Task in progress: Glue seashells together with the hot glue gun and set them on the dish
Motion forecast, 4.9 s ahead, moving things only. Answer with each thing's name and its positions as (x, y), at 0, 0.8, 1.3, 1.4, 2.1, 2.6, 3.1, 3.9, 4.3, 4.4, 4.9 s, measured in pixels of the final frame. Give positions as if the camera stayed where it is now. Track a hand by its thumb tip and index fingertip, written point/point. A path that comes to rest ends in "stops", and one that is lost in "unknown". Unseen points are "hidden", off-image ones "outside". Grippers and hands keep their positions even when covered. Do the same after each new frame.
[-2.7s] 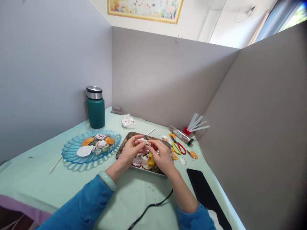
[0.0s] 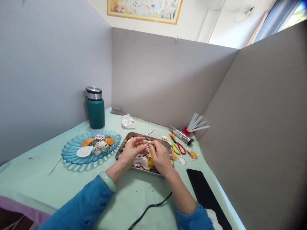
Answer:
left hand: (148, 145)/(145, 140) (148, 145)/(144, 139) (148, 146)/(144, 140) (148, 146)/(144, 140) (147, 146)/(142, 140) (147, 146)/(143, 141) (148, 146)/(145, 139) (147, 145)/(142, 138) (145, 143)/(140, 137) stops

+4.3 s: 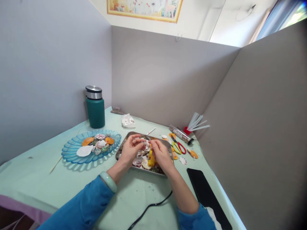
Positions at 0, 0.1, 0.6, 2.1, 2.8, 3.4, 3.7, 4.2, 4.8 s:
right hand: (152, 142)/(148, 144) (151, 145)/(147, 141) (149, 146)/(149, 142) stops

